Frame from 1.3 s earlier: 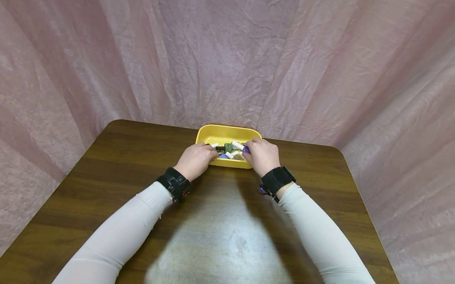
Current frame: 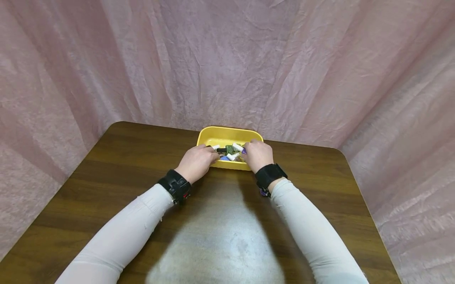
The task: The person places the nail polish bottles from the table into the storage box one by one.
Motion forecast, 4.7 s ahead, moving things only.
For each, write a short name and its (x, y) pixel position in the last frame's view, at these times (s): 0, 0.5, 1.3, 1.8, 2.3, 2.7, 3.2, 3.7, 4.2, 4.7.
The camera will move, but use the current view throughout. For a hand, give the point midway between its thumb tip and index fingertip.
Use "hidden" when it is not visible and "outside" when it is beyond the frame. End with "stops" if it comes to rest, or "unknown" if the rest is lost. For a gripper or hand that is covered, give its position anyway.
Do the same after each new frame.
right hand: (242, 153) (242, 154) (241, 155) (241, 156) (241, 156) (241, 155) (242, 151) (248, 154) (251, 160) (261, 168)

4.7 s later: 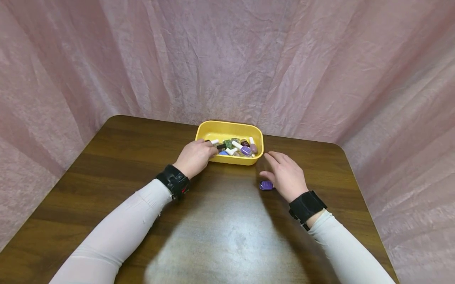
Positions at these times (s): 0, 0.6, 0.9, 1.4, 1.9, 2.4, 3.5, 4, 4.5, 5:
purple nail polish bottle with white cap: (269, 185) (269, 185) (269, 185) (269, 185) (269, 185) (270, 185) (269, 186) (269, 186) (268, 184) (263, 174)
right hand: (260, 163) (264, 173) (265, 177) (264, 183) (263, 185) (263, 186) (263, 186) (264, 185) (262, 184) (257, 175)

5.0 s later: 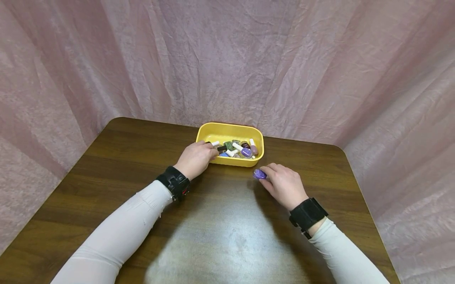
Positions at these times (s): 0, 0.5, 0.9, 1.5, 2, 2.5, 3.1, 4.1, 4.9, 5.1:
purple nail polish bottle with white cap: (263, 175) (257, 169) (252, 162) (242, 150) (238, 148) stops
right hand: (258, 176) (252, 170) (248, 160) (239, 151) (235, 150) (235, 149) (234, 150) (234, 153) (236, 152) (240, 153)

